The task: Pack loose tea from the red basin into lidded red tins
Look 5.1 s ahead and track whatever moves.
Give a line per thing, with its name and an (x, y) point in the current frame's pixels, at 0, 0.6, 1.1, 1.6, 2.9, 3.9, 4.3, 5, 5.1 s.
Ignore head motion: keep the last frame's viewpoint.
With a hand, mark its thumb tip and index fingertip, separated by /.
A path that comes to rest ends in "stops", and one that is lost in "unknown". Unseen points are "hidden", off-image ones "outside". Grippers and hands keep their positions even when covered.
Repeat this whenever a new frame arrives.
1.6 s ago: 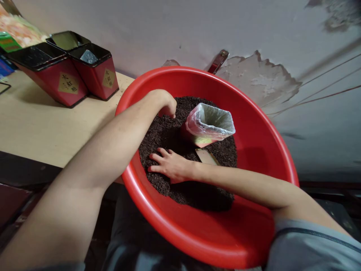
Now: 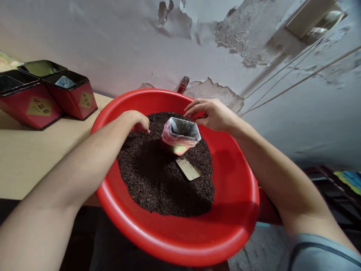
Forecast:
right hand: (190, 120)/(183, 119) (177, 204)/(151, 201) (170, 201)/(154, 200) (169, 201)/(157, 200) (181, 122)/(181, 119) (181, 135)/(175, 137) (188, 134)/(184, 138) (184, 176)/(181, 176) (181, 186)/(178, 186)

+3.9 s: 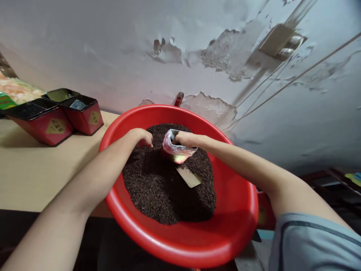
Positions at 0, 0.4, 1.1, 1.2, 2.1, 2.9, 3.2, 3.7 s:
right hand: (179, 144)/(174, 146) (186, 143)/(182, 147) (184, 183)/(181, 183) (181, 193)/(180, 193) (186, 190)/(183, 191) (190, 171)/(186, 172) (191, 166)/(187, 167) (192, 167)/(188, 168)

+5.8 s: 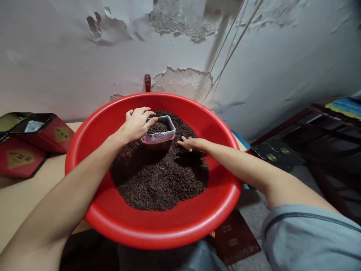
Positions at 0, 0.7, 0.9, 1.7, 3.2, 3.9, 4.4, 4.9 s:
left hand: (155, 117)/(156, 116) (153, 126)/(154, 126) (151, 129)/(152, 129) (154, 138)/(154, 137) (169, 141)/(165, 133) (147, 114)/(148, 119) (161, 129)/(160, 129) (152, 113)/(154, 115)
right hand: (184, 151)/(177, 145) (185, 143)/(178, 136) (182, 127)/(177, 118) (167, 129)/(161, 134) (183, 143)/(177, 133) (164, 121)/(158, 119) (173, 117)/(168, 116) (182, 138)/(179, 137)

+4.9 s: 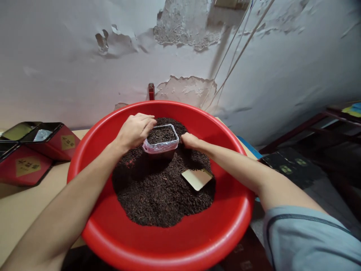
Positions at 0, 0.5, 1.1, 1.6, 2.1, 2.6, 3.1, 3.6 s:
left hand: (155, 122)/(157, 124) (142, 125)/(147, 124) (155, 140)/(158, 139) (137, 126)/(143, 122) unknown
right hand: (186, 145)/(183, 144) (160, 132)/(151, 127) (194, 151)/(189, 146) (174, 125)/(168, 120) (165, 130)/(158, 131) (165, 127)/(159, 127) (181, 130)/(178, 128) (180, 141)/(179, 139)

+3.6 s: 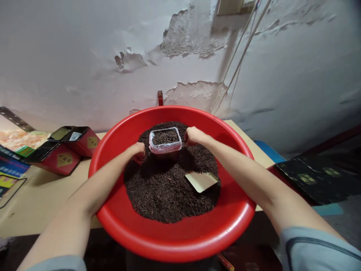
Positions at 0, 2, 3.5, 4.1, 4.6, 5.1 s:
red tea tin: (166, 146) (166, 146) (166, 146) (166, 146) (161, 150) (170, 155)
clear plastic liner bag: (165, 139) (165, 139) (157, 135) (156, 135) (155, 129) (166, 141)
left hand: (148, 155)/(147, 153) (163, 145)/(165, 142) (141, 132)/(144, 131) (153, 135)/(152, 134) (156, 134)/(157, 130) (162, 156)/(171, 132)

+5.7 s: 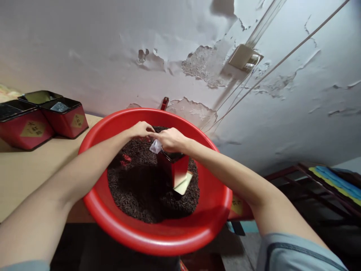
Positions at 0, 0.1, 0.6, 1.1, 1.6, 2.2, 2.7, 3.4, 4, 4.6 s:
red tea tin: (174, 166) (173, 166) (168, 145) (166, 147) (166, 147) (166, 148) (163, 147) (165, 150) (158, 147) (155, 150)
clear plastic liner bag: (157, 146) (167, 142) (167, 138) (166, 142) (167, 142) (168, 143) (166, 142) hidden hidden hidden
black and gold tin lid: (183, 184) (183, 184) (183, 184) (183, 184) (183, 184) (183, 184) (176, 173) (171, 140) (160, 139) (157, 141)
left hand: (154, 137)/(156, 136) (152, 128)/(153, 130) (162, 150)/(169, 129) (159, 146)/(166, 141) (166, 142)/(161, 134) (166, 143)/(160, 133) (166, 142)/(159, 133) (161, 142)/(160, 134) (158, 131)/(159, 131) (156, 133)/(160, 131)
right hand: (161, 143)/(152, 138) (166, 136)/(163, 134) (171, 139)/(172, 137) (173, 147)/(167, 149) (169, 147)/(170, 134) (172, 145)/(175, 143) (182, 163)/(180, 160) (184, 147)/(179, 145) (158, 153)/(160, 135) (157, 153)/(160, 136)

